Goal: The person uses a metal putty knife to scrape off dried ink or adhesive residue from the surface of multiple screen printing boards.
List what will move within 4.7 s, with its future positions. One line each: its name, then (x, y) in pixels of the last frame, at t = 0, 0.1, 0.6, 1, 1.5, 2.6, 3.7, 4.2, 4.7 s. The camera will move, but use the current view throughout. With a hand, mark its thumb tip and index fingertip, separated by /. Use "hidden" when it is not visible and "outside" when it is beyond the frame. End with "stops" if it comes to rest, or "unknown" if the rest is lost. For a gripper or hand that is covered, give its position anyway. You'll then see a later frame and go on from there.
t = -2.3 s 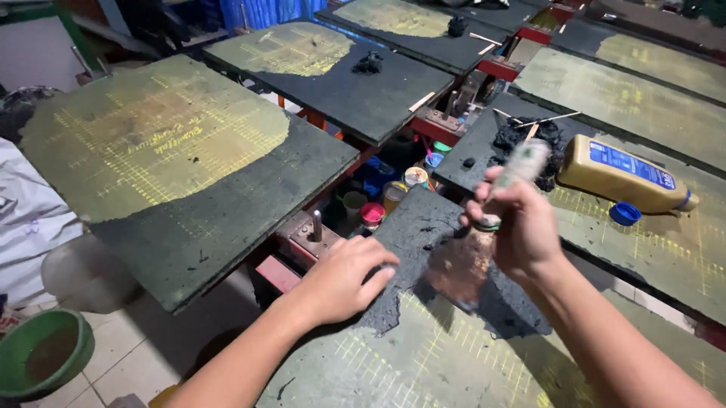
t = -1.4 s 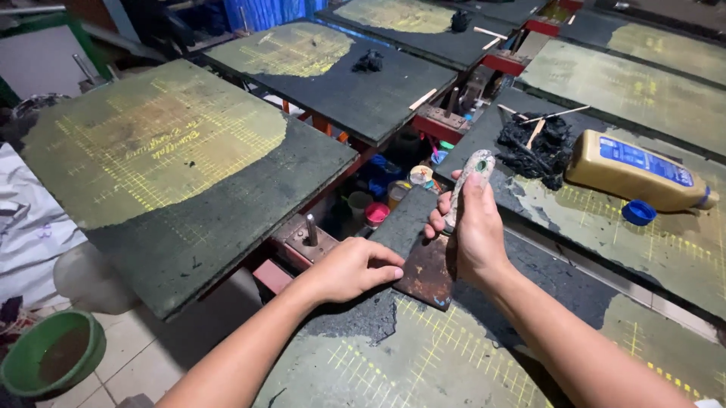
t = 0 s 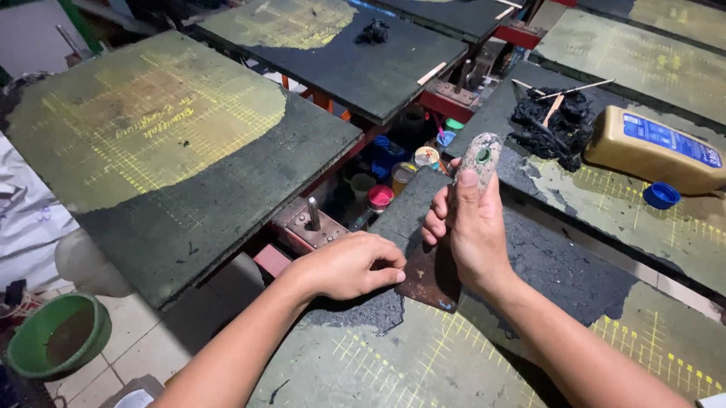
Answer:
left hand: (403, 277)/(395, 280) (403, 266)/(401, 270) (403, 259)/(411, 255) (403, 268)/(398, 272) (406, 268)/(405, 268) (403, 275)/(392, 283) (403, 267)/(394, 272) (398, 274)/(387, 279) (397, 279)/(385, 284)
right hand: (469, 168)/(452, 163) (481, 159)/(459, 158) (454, 167)/(456, 157) (449, 171)/(454, 160) (467, 167)/(466, 161) (449, 180)/(457, 164) (450, 175)/(457, 161) (441, 181)/(450, 161) (440, 188)/(452, 167)

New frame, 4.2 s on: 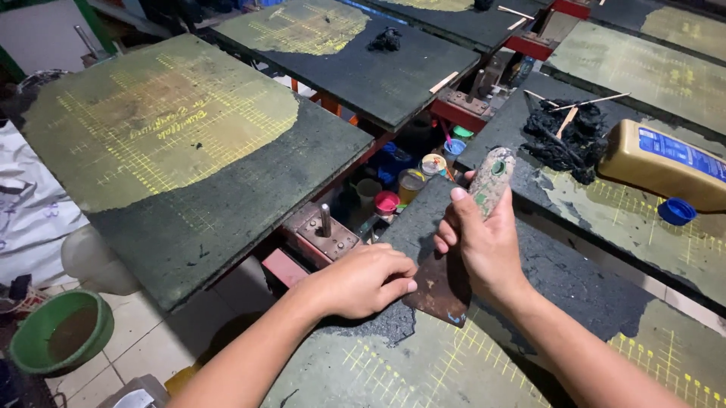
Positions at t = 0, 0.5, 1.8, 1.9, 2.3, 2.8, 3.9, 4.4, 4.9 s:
right hand: (457, 191)/(467, 172) (456, 199)/(469, 178) (492, 177)/(480, 172) (473, 179)/(464, 176) (474, 186)/(466, 178) (496, 179)/(482, 177) (468, 188)/(459, 176) (484, 174)/(469, 175) (478, 181)/(466, 177)

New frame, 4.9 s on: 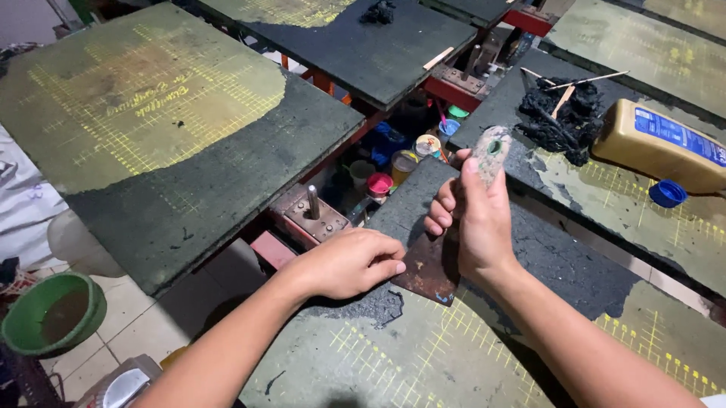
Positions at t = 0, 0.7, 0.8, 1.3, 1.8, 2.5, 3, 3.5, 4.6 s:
left hand: (397, 267)/(389, 274) (401, 277)/(388, 282) (400, 278)/(387, 283) (399, 276)/(384, 280) (398, 274)/(386, 279) (384, 243)/(393, 231) (403, 255)/(402, 255) (396, 263)/(384, 263) (397, 268)/(392, 272)
right hand: (472, 159)/(460, 155) (472, 169)/(461, 159) (473, 171)/(460, 160) (471, 169)/(460, 161) (468, 166)/(457, 157) (480, 153)/(468, 153) (472, 149)/(470, 142) (454, 160)/(456, 146) (454, 165)/(454, 155)

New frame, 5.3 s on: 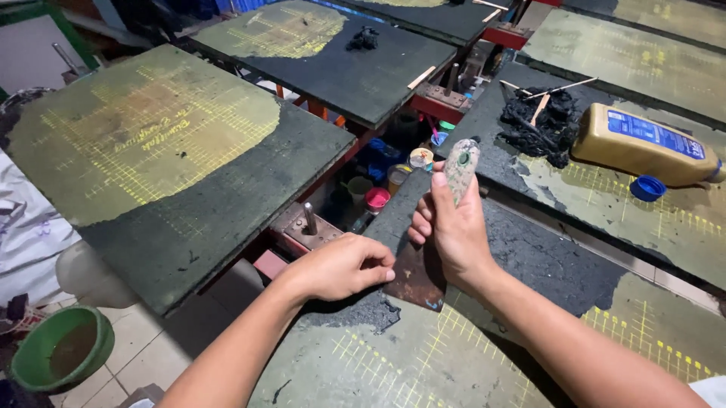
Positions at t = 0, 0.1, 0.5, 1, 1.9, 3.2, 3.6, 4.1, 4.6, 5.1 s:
rusty metal putty knife with paint-crusted handle: (438, 226) (437, 229) (438, 225) (437, 234) (438, 236) (438, 238) (443, 227) (441, 238) (443, 232) (441, 240)
left hand: (389, 276)/(385, 280) (387, 278)/(385, 282) (387, 275)/(385, 279) (389, 283)/(382, 285) (386, 286)/(376, 288) (387, 289)/(373, 291) (394, 275)/(385, 282) (389, 285)/(378, 290) (389, 275)/(387, 283) (389, 292)/(376, 294)
right hand: (438, 174)/(434, 166) (436, 178)/(433, 169) (437, 173)/(435, 166) (435, 184)/(437, 175) (433, 187)/(434, 176) (433, 190)/(433, 177) (448, 171)/(447, 166) (437, 186)/(440, 176) (462, 170)/(453, 168) (439, 190)/(438, 180)

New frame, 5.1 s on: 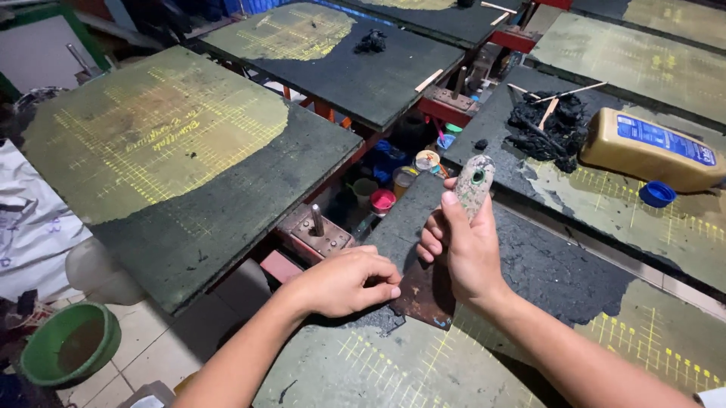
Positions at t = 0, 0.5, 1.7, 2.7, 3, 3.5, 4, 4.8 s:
left hand: (395, 294)/(382, 296) (397, 285)/(393, 291) (391, 287)/(381, 289) (398, 277)/(397, 282) (401, 288)/(396, 286) (393, 291)/(385, 291) stops
right hand: (447, 193)/(446, 183) (468, 178)/(455, 176) (431, 193)/(434, 177) (458, 175)/(456, 171) (438, 189)/(443, 180) (433, 200)/(437, 185) (446, 190)/(442, 183) (428, 192)/(432, 178)

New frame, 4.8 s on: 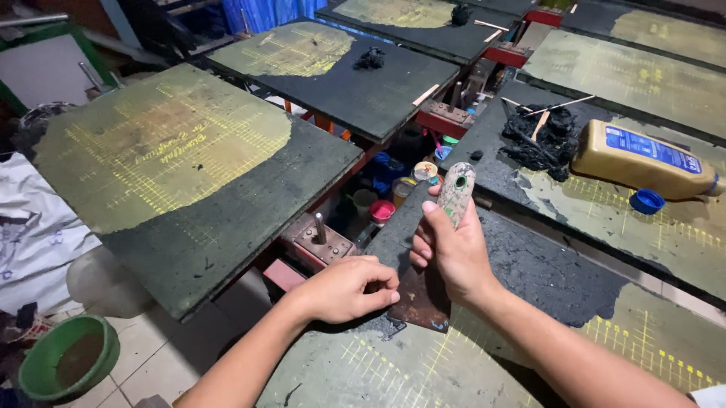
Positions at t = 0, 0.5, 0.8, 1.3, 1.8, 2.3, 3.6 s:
rusty metal putty knife with paint-crusted handle: (438, 247) (439, 251) (438, 249) (438, 246) (450, 229) (476, 211) (436, 237)
left hand: (394, 297)/(387, 300) (392, 298)/(385, 303) (394, 296)/(386, 302) (393, 293)/(387, 298) (395, 280)/(403, 277) (427, 355)/(451, 329) (399, 277)/(391, 288)
right hand: (426, 203)/(430, 190) (427, 208)/(431, 194) (426, 204)/(430, 193) (429, 201)/(430, 191) (448, 185)/(448, 177) (470, 172)/(480, 166) (437, 190)/(441, 162)

